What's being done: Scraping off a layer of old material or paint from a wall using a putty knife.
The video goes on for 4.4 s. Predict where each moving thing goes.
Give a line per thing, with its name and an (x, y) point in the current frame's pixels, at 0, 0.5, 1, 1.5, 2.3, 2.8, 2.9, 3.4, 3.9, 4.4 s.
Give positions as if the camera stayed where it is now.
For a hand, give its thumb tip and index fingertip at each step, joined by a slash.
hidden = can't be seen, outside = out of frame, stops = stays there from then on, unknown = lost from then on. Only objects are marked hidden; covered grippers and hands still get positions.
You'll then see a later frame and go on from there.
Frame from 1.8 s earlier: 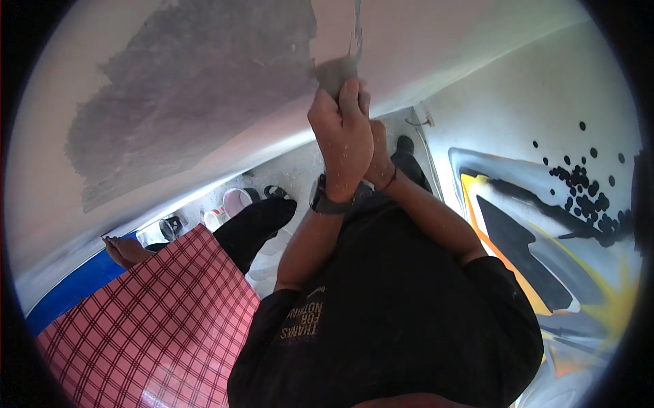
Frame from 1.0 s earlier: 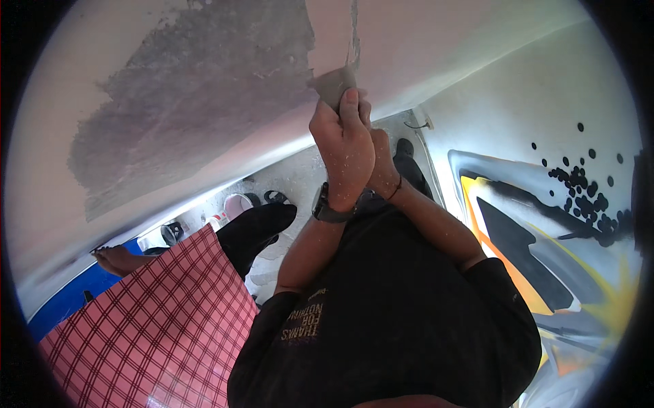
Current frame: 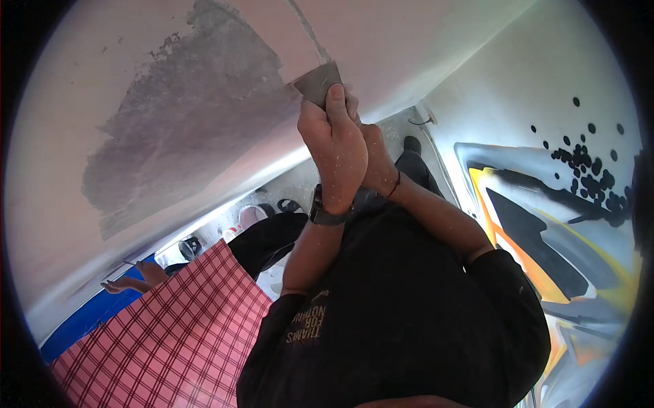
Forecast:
metal putty knife with wooden handle: (323, 90) (317, 102) (309, 105) (309, 101) (308, 99) (305, 104) (299, 98) (304, 97) (314, 101) (319, 98)
right hand: (332, 148)/(336, 143) (331, 149)/(335, 146) (314, 159)/(318, 151) (315, 155)/(317, 148) (315, 156)/(317, 147) (315, 161)/(316, 150) (312, 158)/(313, 148) (313, 160)/(315, 153) (323, 158)/(324, 151) (325, 156)/(325, 145)

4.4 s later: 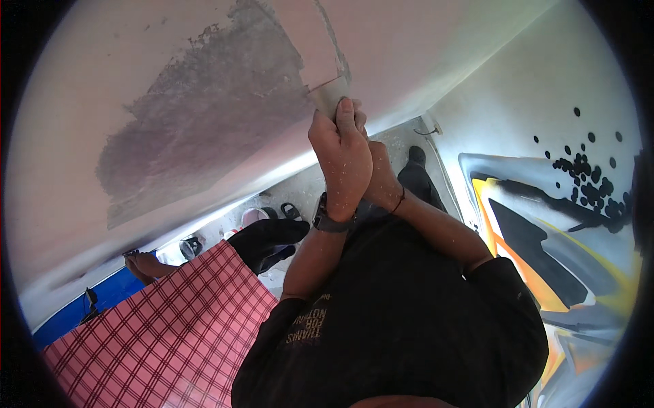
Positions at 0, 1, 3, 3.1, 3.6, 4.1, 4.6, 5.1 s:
metal putty knife with wooden handle: (333, 102) (331, 97) (320, 97) (324, 97) (307, 93) (318, 87) (324, 103) (333, 104)
left hand: (344, 96)/(355, 109) (342, 95)/(354, 110) (333, 92)/(347, 112) (333, 94)/(348, 115) (317, 92)/(333, 111) (332, 91)/(341, 105) (328, 108)/(339, 114) (330, 110)/(348, 111)
right hand: (336, 158)/(336, 148) (336, 157)/(340, 155) (340, 157)/(344, 157) (339, 156)/(344, 158) (325, 149)/(330, 154) (337, 127)/(344, 109) (337, 133)/(342, 118) (340, 131)/(339, 138)

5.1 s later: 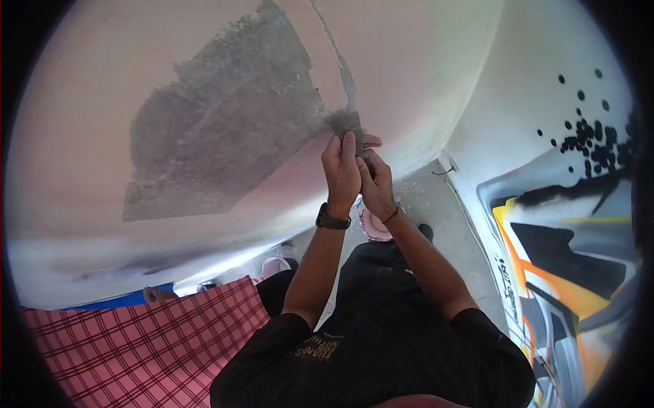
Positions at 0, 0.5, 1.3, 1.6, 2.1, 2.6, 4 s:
left hand: (347, 133)/(363, 136) (353, 138)/(367, 140) (350, 136)/(363, 142) (349, 137)/(363, 145) (350, 138)/(363, 146) (352, 136)/(367, 143) (361, 132)/(374, 138)
right hand: (358, 158)/(357, 166) (362, 165)/(361, 170) (355, 174)/(359, 176) (356, 175)/(359, 179) (358, 177)/(358, 181) (361, 176)/(361, 178) (370, 172)/(371, 175)

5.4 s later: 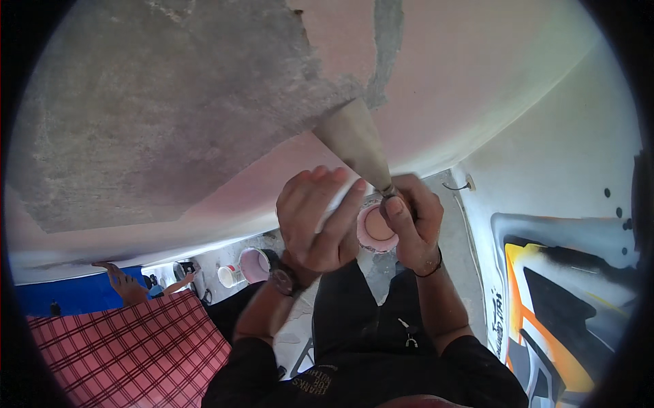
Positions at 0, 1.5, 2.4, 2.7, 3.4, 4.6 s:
metal putty knife with wooden handle: (365, 156) (312, 143) (318, 137) (319, 135) (325, 137) (343, 137)
left hand: (338, 196)/(344, 170) (303, 146)/(313, 116) (303, 138)/(312, 107) (307, 138)/(320, 108) (313, 137)/(325, 106) (327, 134)/(337, 102)
right hand: (387, 199)/(383, 192) (322, 163)/(321, 138) (321, 161)/(321, 137) (323, 163)/(327, 136) (334, 164)/(337, 135) (351, 171)/(362, 122)

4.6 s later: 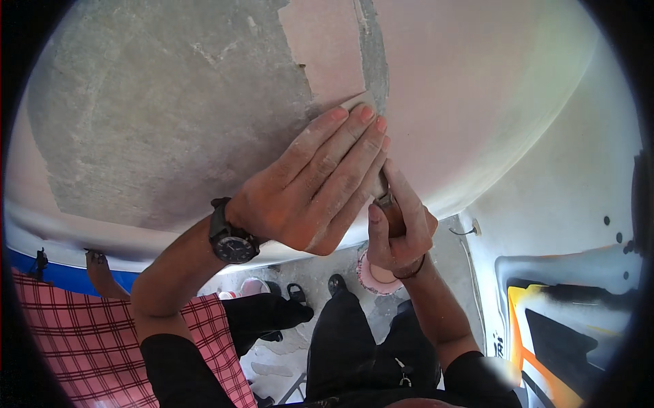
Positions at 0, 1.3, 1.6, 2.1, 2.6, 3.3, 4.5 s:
metal putty knife with wooden handle: (375, 173) (364, 165) (371, 157) (362, 173) (362, 172) (364, 181) (358, 165)
left hand: (364, 170)/(374, 145) (362, 170)/(377, 159) (365, 164)/(376, 151) (360, 180)/(366, 165) (356, 181)/(365, 166) (358, 185)/(371, 172) unknown
right hand: (376, 204)/(391, 163) (368, 209)/(383, 179) (371, 205)/(388, 176) (366, 215)/(381, 186) (363, 212)/(375, 186) (364, 218)/(377, 190) (360, 212)/(372, 182)

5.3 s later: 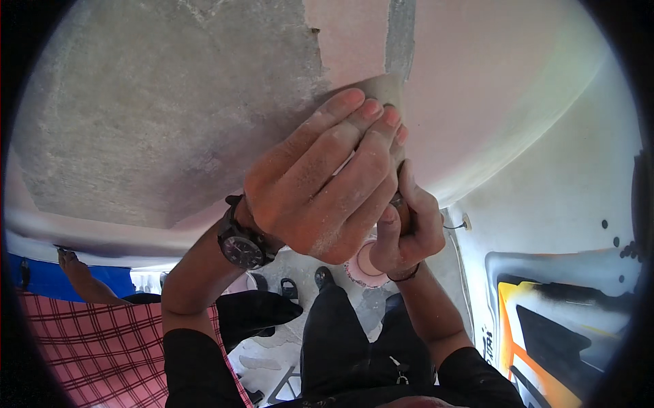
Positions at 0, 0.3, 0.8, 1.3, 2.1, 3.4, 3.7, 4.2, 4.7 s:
metal putty knife with wooden handle: (380, 145) (383, 158) (384, 157) (383, 168) (376, 165) (388, 164) (392, 146) (385, 153) (390, 125)
left hand: (377, 160)/(393, 141) (377, 169)/(391, 150) (383, 167)/(395, 147) (382, 176)/(395, 153) (376, 172)/(391, 152) (397, 166)/(408, 140) (390, 158)/(407, 132) (386, 164)/(401, 136) (388, 141)/(408, 114)
right hand: (376, 207)/(397, 171) (383, 208)/(401, 175) (384, 206)/(403, 171) (381, 213)/(400, 178) (381, 218)/(398, 182) (393, 213)/(410, 175) (392, 204)/(414, 164) (385, 210)/(405, 169) (389, 199)/(408, 155)

